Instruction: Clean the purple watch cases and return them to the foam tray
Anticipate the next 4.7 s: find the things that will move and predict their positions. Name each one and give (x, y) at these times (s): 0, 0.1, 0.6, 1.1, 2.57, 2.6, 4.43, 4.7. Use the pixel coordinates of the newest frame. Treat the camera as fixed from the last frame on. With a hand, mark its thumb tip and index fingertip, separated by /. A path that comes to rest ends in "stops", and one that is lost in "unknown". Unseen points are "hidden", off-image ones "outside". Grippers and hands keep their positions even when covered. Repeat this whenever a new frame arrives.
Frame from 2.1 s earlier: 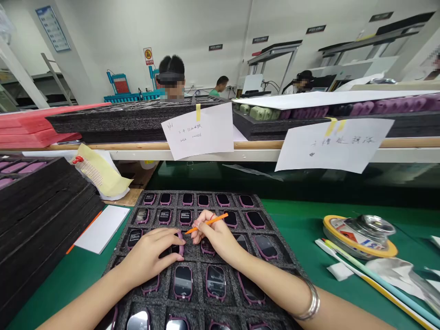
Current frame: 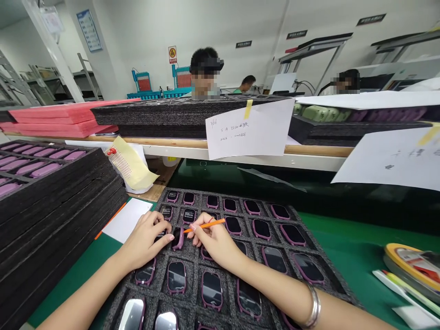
orange stick: (205, 225) (205, 226) (179, 219) (177, 226) (184, 205) (184, 205) (228, 204) (230, 204)
purple watch case: (177, 238) (177, 237) (186, 243) stops
purple watch case: hidden hidden (148, 239) (150, 237) (159, 240) stops
left hand: (172, 234)/(170, 234) (169, 236)/(169, 236) (157, 244)/(159, 239) (158, 245)/(156, 226) (167, 221)/(169, 211) (167, 221)/(168, 210) unknown
right hand: (188, 222)/(194, 230) (189, 222)/(196, 229) (167, 221)/(169, 222) (166, 228)/(169, 229) (174, 201)/(175, 205) (174, 202)/(175, 205) (220, 205)/(222, 206) (223, 205)/(223, 207)

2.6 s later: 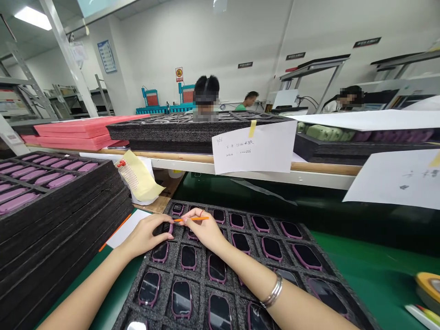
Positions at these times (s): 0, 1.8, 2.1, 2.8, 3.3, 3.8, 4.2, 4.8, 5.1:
orange stick: (190, 219) (236, 220) (237, 220) (238, 219) (239, 227) (266, 214) (265, 218) (260, 224) (258, 224)
purple watch case: (166, 229) hidden hidden hidden hidden hidden hidden (188, 226) (188, 226)
purple watch case: (192, 234) hidden hidden hidden (210, 232) (214, 235) hidden hidden hidden
right hand: (180, 215)/(180, 218) (227, 220)/(229, 221) (230, 221)/(231, 222) (230, 215)/(227, 219) (227, 224)/(229, 229) (251, 205)/(245, 208) (251, 209)/(244, 214) (248, 216)/(248, 228) (242, 218)/(247, 229)

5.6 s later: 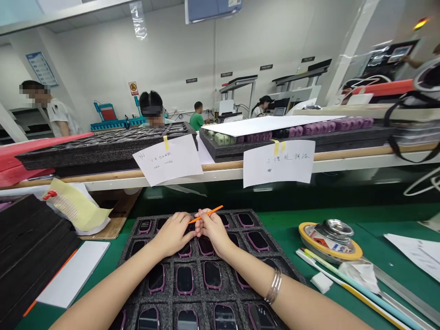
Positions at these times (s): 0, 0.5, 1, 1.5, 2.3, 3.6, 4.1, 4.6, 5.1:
orange stick: (206, 214) (203, 210) (197, 205) (196, 208) (199, 208) (175, 207) (175, 206) (168, 213) (162, 219)
left hand: (194, 230)/(195, 222) (186, 230)/(188, 225) (186, 230)/(184, 223) (186, 232)/(182, 216) (173, 231)/(167, 228) (163, 228)/(161, 219) (156, 229)/(151, 228) (149, 234)/(148, 228) (148, 233)/(147, 222)
right hand: (196, 208)/(192, 209) (192, 207)/(190, 207) (185, 205)/(185, 205) (185, 208)/(184, 208) (187, 207)/(187, 207) (163, 208)/(164, 207) (164, 209)/(165, 208) (158, 212)/(159, 212) (153, 218)/(153, 218)

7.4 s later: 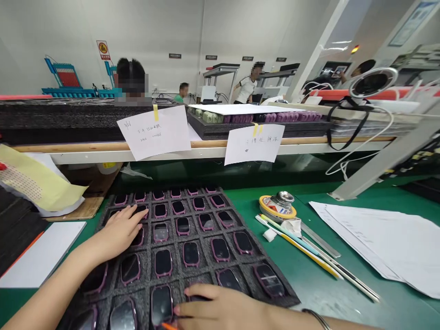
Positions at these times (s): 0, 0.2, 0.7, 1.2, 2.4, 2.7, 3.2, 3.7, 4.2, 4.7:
orange stick: (169, 325) (160, 289) (233, 230) (244, 232) (247, 243) stops
black foam tray: (177, 246) (166, 235) (160, 225) stops
stack of purple watch cases: hidden hidden hidden hidden (200, 246) (180, 271) (182, 278) stops
left hand: (142, 225)/(147, 210) (135, 236)/(145, 220) (149, 237)/(149, 235) (155, 248)/(147, 251) (175, 251)/(183, 260) (174, 245)/(192, 256) (165, 257)/(183, 258) (176, 273)/(184, 265) (194, 299)/(187, 255) (192, 296)/(186, 255)
right hand: outside (165, 295)/(165, 295) (226, 234)/(216, 231) (238, 248)/(224, 236) (205, 253)/(187, 238) (189, 280)/(168, 260) (172, 302)/(166, 235) (171, 296)/(168, 229) (170, 303)/(167, 233) (170, 303)/(166, 235)

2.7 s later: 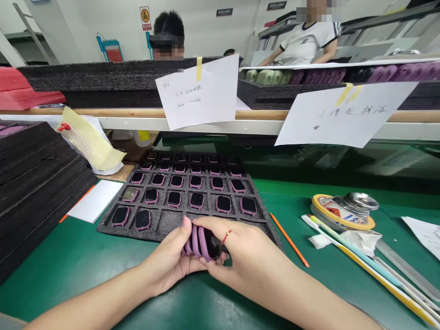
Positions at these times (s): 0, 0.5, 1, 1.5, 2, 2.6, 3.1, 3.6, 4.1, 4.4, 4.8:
stack of purple watch cases: (201, 242) (203, 248) (204, 246) (204, 246) (204, 246) (198, 249) (196, 250) (193, 253) (195, 257) (198, 250) (201, 247)
left hand: (199, 216)/(216, 232) (189, 224)/(207, 231) (199, 242)/(207, 238) (213, 270)/(210, 230) (212, 267)/(210, 229) (205, 256)/(206, 230) (217, 282)/(205, 229) (218, 272)/(210, 234) (211, 267)/(211, 238) (208, 266)/(202, 214) (218, 277)/(213, 239)
right hand: (210, 253)/(191, 228) (190, 265)/(192, 204) (190, 260)/(194, 199) (189, 265)/(193, 203) (188, 265)/(192, 205) (187, 259)/(189, 204) (187, 264)/(191, 202) (217, 247)/(204, 194) (196, 270)/(182, 209) (180, 275)/(192, 195) (185, 265)/(191, 210)

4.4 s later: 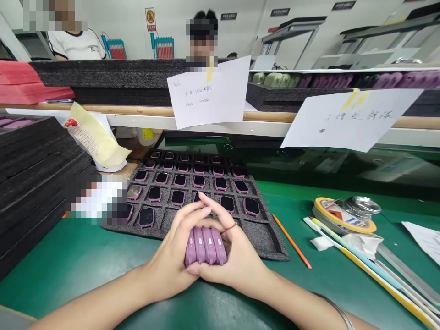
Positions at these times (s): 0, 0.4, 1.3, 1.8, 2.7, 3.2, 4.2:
left hand: (214, 263)/(210, 211) (227, 274)/(220, 237) (222, 274)/(215, 231) (223, 261)/(213, 225) (224, 261)/(209, 230) (226, 273)/(208, 228) (204, 242)/(211, 224)
right hand: (187, 271)/(199, 193) (192, 262)/(200, 207) (193, 261)/(208, 195) (192, 260)/(207, 199) (190, 253)/(197, 203) (188, 263)/(203, 199) (194, 264)/(206, 201)

